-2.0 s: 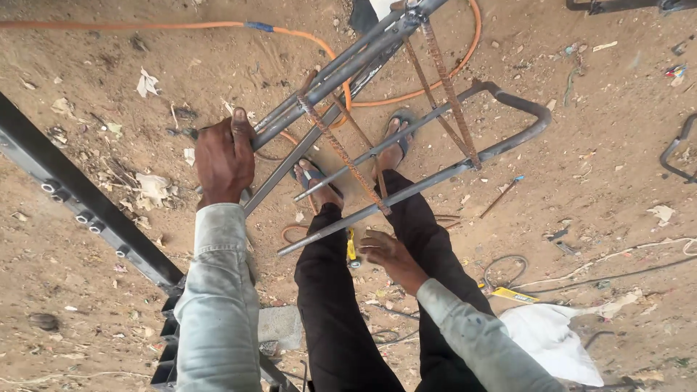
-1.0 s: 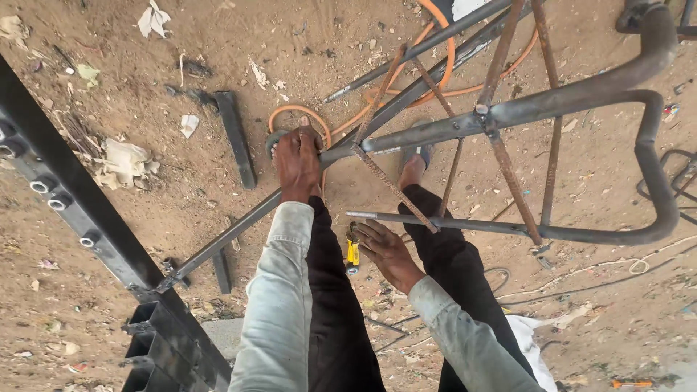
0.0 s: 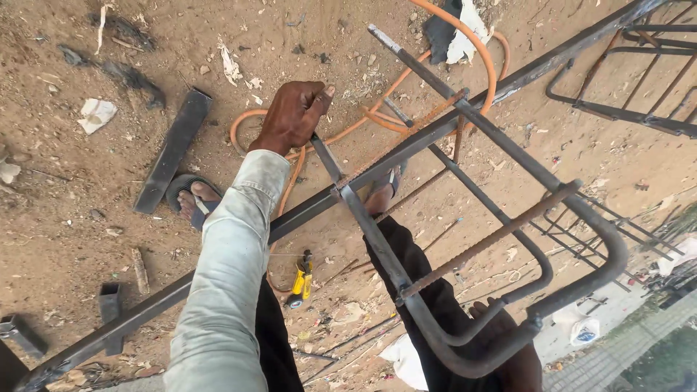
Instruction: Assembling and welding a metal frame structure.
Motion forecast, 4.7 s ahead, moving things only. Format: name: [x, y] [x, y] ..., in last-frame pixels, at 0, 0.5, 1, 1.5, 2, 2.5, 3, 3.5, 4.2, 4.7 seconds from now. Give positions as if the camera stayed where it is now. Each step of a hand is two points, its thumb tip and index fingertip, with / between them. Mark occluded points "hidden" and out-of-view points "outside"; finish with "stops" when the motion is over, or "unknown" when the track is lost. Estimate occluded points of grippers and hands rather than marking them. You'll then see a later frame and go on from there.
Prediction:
welded steel rod cage frame: [457, 218] [432, 218] [451, 235] [436, 257] [444, 255] [404, 247] [369, 240] [366, 250] stops
left hand: [331, 92]/[316, 113] [327, 97]/[321, 104] [328, 107]/[319, 130] [310, 127]/[302, 153] [302, 124]/[295, 153] [238, 96]/[258, 133] [55, 225]/[107, 171] outside/[262, 384] outside [346, 331]/[334, 329]
right hand: [516, 314]/[492, 301] [555, 307]/[505, 290] [623, 277]/[555, 256] [658, 257]/[556, 211] [668, 268]/[568, 200] [593, 264]/[501, 212] [547, 270]/[490, 209] [597, 300]/[522, 243] [485, 322]/[479, 281] [479, 337]/[465, 305]

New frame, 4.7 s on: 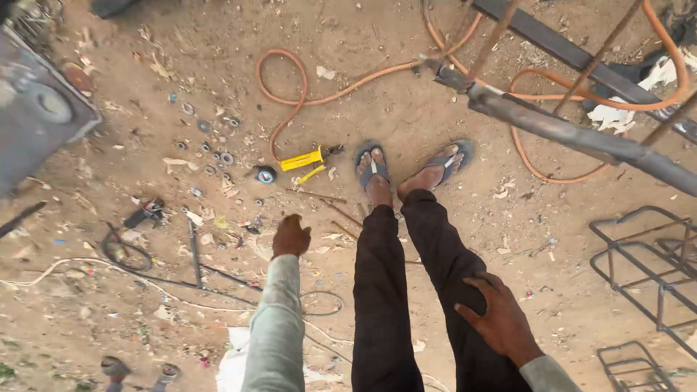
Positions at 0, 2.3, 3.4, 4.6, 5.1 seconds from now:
yellow welding electrode holder: [307, 161] [433, 210] [441, 221] [455, 219] [444, 225]
left hand: [310, 226]/[300, 217] [300, 268]/[283, 233] [342, 279]/[308, 227] [329, 279]/[296, 227] outside
right hand: [458, 310]/[466, 277] [668, 346]/outside [614, 306]/outside [643, 310]/outside [570, 308]/[654, 271]

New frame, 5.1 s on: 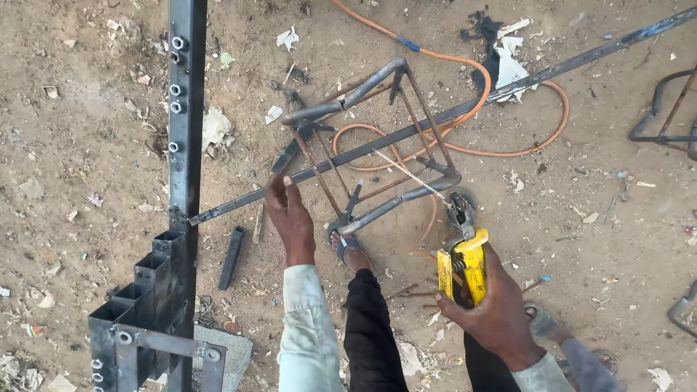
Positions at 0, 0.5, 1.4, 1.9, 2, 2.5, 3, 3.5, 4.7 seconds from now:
yellow welding electrode holder: [463, 259] [488, 271] [467, 249] [461, 245] [456, 249] [457, 252] [452, 258] [457, 257] [450, 257]
left hand: [288, 179]/[281, 173] [320, 172]/[322, 167] [320, 172]/[322, 161] [322, 171]/[322, 168] [322, 172]/[321, 169] [321, 170]/[322, 167] [322, 171]/[322, 168] stops
right hand: [438, 300]/[475, 240] [460, 306]/[491, 257] [434, 290]/[466, 239] [429, 284]/[461, 230] [427, 284]/[457, 229] [427, 289]/[457, 238] [419, 293]/[450, 244] [422, 292]/[455, 244] [417, 289]/[450, 242]

